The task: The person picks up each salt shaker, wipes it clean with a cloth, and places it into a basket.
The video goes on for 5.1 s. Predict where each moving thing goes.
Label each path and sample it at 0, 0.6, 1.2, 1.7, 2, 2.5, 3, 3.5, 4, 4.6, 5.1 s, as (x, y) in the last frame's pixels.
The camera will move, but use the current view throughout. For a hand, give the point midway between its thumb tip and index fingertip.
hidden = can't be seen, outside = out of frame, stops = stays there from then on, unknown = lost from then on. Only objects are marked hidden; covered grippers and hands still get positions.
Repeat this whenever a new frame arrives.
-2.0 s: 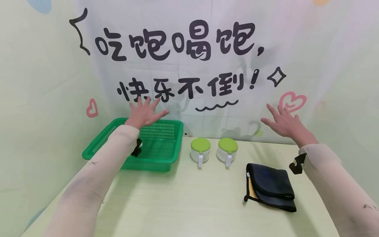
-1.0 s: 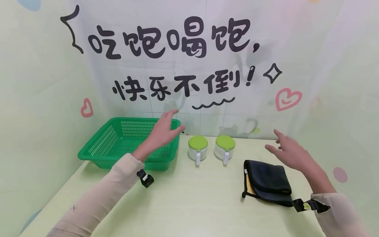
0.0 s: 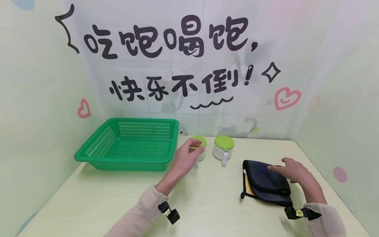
salt shaker with green lid: (223, 148) (223, 148) (223, 148) (223, 148) (223, 148) (223, 149) (223, 149) (223, 149) (226, 147) (222, 144) (214, 143)
dark folded cloth: (266, 182) (266, 182) (266, 182) (265, 180) (263, 179) (268, 175) (271, 170) (273, 164) (271, 164) (262, 164) (252, 167)
left hand: (197, 144) (213, 150) (218, 156) (222, 158) (223, 159) (223, 158) (221, 158) (215, 157) (216, 154) (209, 151) (199, 150)
right hand: (270, 163) (271, 172) (273, 172) (264, 163) (260, 163) (262, 155) (267, 149) (273, 146) (272, 144) (261, 145) (246, 146)

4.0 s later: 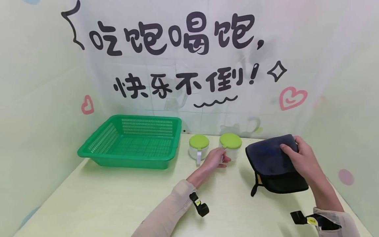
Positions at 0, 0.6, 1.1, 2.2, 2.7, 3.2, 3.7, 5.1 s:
salt shaker with green lid: (230, 146) (226, 143) (218, 142) (219, 142) (217, 143) (215, 141) (216, 142) (213, 141)
dark folded cloth: (276, 164) (267, 164) (256, 166) (229, 174) (230, 180) (232, 183) (231, 179) (235, 182)
left hand: (220, 154) (212, 150) (202, 148) (202, 150) (200, 149) (198, 147) (200, 149) (197, 147)
right hand: (278, 144) (266, 144) (250, 146) (211, 155) (210, 160) (210, 163) (211, 159) (213, 163)

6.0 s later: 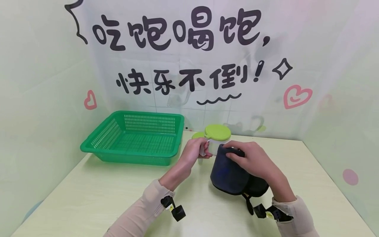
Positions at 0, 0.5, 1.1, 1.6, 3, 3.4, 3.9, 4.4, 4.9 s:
dark folded cloth: (236, 172) (236, 180) (236, 176) (237, 172) (241, 179) (237, 173) (239, 175) (240, 180) (243, 178)

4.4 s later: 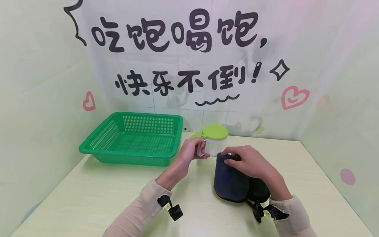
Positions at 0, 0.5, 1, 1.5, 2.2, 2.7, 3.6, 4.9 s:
dark folded cloth: (238, 180) (241, 178) (238, 173) (240, 171) (238, 173) (240, 172) (233, 175) (232, 177)
right hand: (218, 159) (220, 158) (220, 153) (224, 150) (221, 151) (224, 149) (216, 153) (214, 155)

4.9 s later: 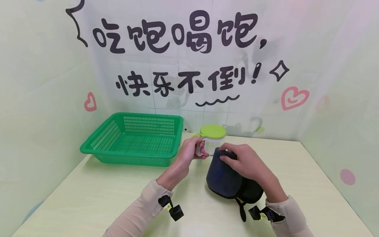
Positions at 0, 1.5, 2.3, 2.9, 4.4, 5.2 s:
dark folded cloth: (232, 177) (231, 177) (239, 174) (245, 172) (241, 173) (244, 172)
right hand: (214, 155) (212, 158) (221, 153) (228, 149) (223, 151) (227, 149)

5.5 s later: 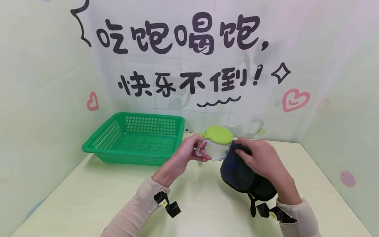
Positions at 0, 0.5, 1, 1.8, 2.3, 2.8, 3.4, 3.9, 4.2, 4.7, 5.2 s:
salt shaker with green lid: (218, 144) (221, 148) (219, 146) (222, 153) (219, 150) (221, 159) (226, 179) (223, 167) (215, 151) (225, 159) (227, 167)
dark folded cloth: (245, 172) (249, 173) (248, 173) (248, 174) (250, 175) (247, 175) (241, 188) (241, 184) (239, 179) (238, 184) (227, 191)
left hand: (196, 145) (195, 145) (193, 144) (194, 146) (192, 144) (192, 149) (198, 160) (194, 152) (185, 142) (194, 149) (196, 153)
right hand: (230, 149) (232, 148) (231, 149) (230, 147) (232, 148) (229, 150) (221, 160) (225, 158) (229, 155) (228, 157) (222, 161)

